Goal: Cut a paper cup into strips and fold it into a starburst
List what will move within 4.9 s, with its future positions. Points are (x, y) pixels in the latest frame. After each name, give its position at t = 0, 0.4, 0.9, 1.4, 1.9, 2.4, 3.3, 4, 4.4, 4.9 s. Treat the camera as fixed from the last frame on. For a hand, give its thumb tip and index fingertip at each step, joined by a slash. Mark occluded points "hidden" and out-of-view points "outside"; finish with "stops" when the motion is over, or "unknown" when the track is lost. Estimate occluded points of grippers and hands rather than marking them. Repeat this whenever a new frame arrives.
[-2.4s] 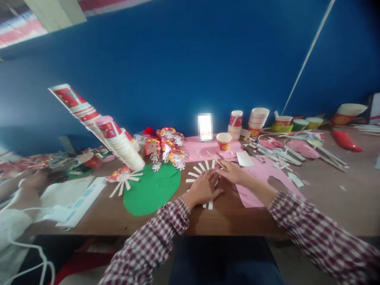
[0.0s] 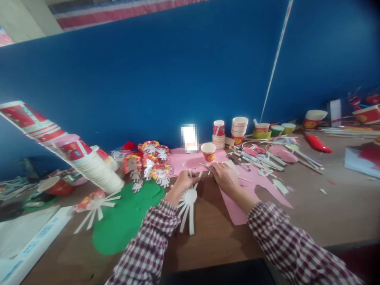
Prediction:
white paper cup cut into a starburst: (189, 196) (190, 194) (192, 198) (193, 199) (191, 198) (191, 199) (189, 197) (192, 202) (193, 204) (194, 207)
thin wooden stick: (230, 175) (225, 174) (219, 180) (220, 181) (217, 180) (217, 181) (221, 179) (223, 176) (220, 176) (219, 175)
left hand: (201, 179)/(197, 181) (199, 175)/(196, 174) (200, 178)/(197, 182) (202, 181)/(201, 181) (197, 176)/(196, 171) (198, 181)/(202, 178) (191, 173)/(192, 174) (198, 176)/(197, 177) (199, 179)/(199, 178) (199, 179)/(199, 178)
right hand: (213, 168)/(212, 168) (213, 172)/(207, 167) (209, 178)/(205, 167) (209, 178)/(204, 170) (210, 177)/(206, 174) (207, 179)/(205, 174) (207, 175)/(207, 174) (207, 175)/(205, 175) (206, 177)/(204, 178) (206, 178)/(204, 179)

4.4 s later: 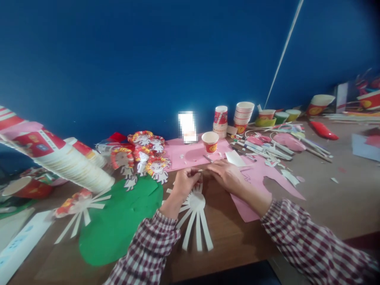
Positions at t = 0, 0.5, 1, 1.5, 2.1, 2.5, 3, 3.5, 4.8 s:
white paper cup cut into a starburst: (197, 201) (198, 205) (199, 205) (198, 206) (199, 206) (200, 207) (202, 206) stops
left hand: (202, 173)/(202, 171) (203, 173)/(201, 172) (203, 174)/(203, 173) (203, 173)/(203, 172) (201, 170)/(202, 176) (201, 171)/(201, 180) (203, 172)/(204, 177) stops

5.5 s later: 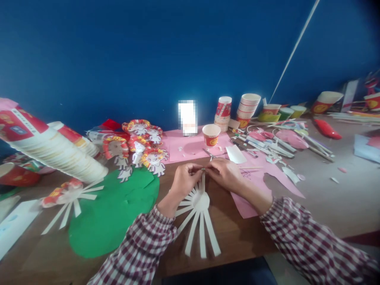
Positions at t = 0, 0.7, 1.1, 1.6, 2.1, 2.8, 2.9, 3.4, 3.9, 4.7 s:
left hand: (204, 171)/(204, 168) (203, 169)/(203, 177) (201, 169)/(204, 173) (201, 170)/(204, 169) (201, 170)/(204, 169) (201, 171)/(203, 165) (201, 171)/(202, 165) (202, 168)/(203, 173) (202, 169)/(204, 169) (203, 168)/(201, 161)

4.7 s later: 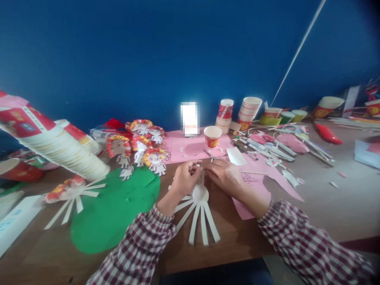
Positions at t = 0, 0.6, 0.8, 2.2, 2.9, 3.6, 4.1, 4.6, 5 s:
white paper cup cut into a starburst: (200, 194) (201, 193) (201, 193) (201, 191) stops
left hand: (204, 169)/(202, 162) (205, 169)/(201, 161) (207, 169)/(201, 161) (202, 167)/(198, 178) (202, 168)/(199, 178) (203, 171)/(205, 169) (201, 172)/(204, 170) (202, 173)/(205, 169) (202, 170)/(203, 177)

